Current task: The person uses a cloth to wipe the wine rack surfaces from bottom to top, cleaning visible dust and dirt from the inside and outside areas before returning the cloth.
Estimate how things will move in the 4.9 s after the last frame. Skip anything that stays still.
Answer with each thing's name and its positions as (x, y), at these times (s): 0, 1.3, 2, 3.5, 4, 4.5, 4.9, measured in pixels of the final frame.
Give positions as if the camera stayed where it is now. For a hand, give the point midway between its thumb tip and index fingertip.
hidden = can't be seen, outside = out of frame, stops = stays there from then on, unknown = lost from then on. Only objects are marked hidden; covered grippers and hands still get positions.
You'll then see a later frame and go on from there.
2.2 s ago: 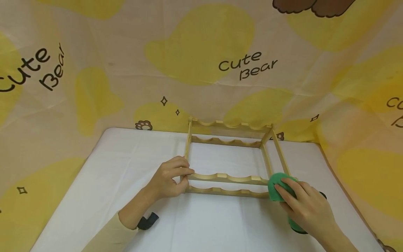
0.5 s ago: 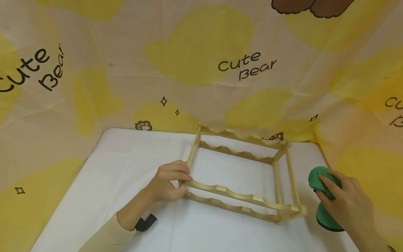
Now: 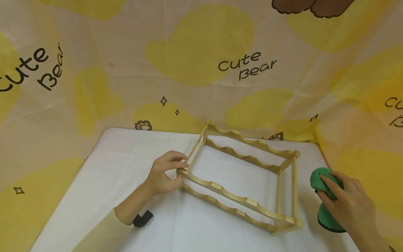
left hand: (181, 171) (185, 157) (187, 150) (195, 127) (204, 147) (223, 184) (236, 226)

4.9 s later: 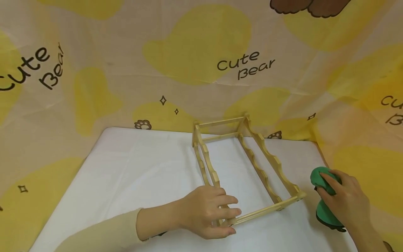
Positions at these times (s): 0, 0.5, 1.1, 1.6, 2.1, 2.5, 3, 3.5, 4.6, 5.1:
wooden wine rack: (241, 169) (239, 169) (232, 166) (228, 163) stops
green cleaning cloth: (327, 195) (326, 195) (323, 194) (319, 193) (313, 194) (307, 198) (295, 206) (280, 219) (260, 222) (244, 220)
left hand: (235, 222) (229, 222) (207, 211) (196, 200) (194, 198) stops
right hand: (320, 182) (319, 182) (315, 181) (313, 181) (306, 186) (300, 192) (287, 204) (268, 230) (241, 233) (228, 223)

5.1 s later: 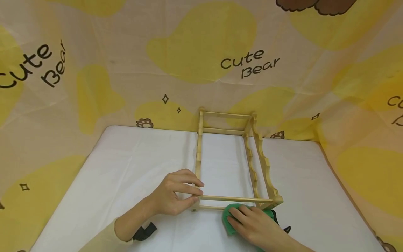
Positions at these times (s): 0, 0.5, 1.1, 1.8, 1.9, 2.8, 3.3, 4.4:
green cleaning cloth: (247, 220) (230, 220) (222, 219) (254, 221) (258, 222) (278, 223) (285, 220) (252, 217)
right hand: (231, 224) (212, 219) (204, 220) (235, 224) (239, 225) (264, 231) (273, 228) (236, 219)

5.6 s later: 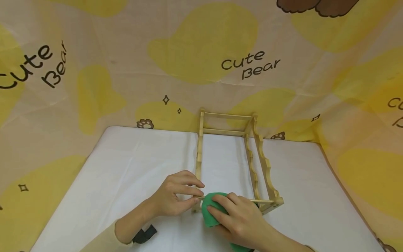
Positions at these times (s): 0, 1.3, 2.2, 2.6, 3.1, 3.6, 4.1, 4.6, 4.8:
wooden wine rack: (232, 163) (232, 164) (233, 164) (233, 167) (234, 169) (239, 176) stops
green cleaning cloth: (225, 216) (275, 218) (309, 213) (314, 209) (317, 204) stops
left hand: (198, 198) (202, 198) (199, 200) (197, 202) (196, 205) (196, 206) (189, 197) (188, 185) (187, 180)
right hand: (208, 215) (263, 216) (297, 205) (301, 197) (306, 190) stops

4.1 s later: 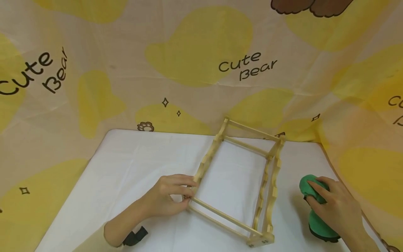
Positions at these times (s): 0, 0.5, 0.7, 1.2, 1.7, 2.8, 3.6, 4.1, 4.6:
wooden wine rack: (238, 180) (239, 180) (239, 179) (237, 175) (235, 171) (236, 165) stops
left hand: (188, 198) (186, 186) (186, 182) (185, 169) (185, 158) (189, 150) (212, 199) (210, 204) (206, 205)

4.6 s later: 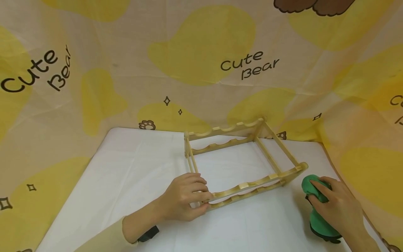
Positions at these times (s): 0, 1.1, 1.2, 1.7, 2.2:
green cleaning cloth: (321, 206) (318, 198) (317, 197) (315, 195) (312, 190)
left hand: (208, 202) (189, 196) (189, 195) (188, 189) (187, 187)
right hand: (310, 191) (308, 182) (308, 181) (305, 179) (304, 175)

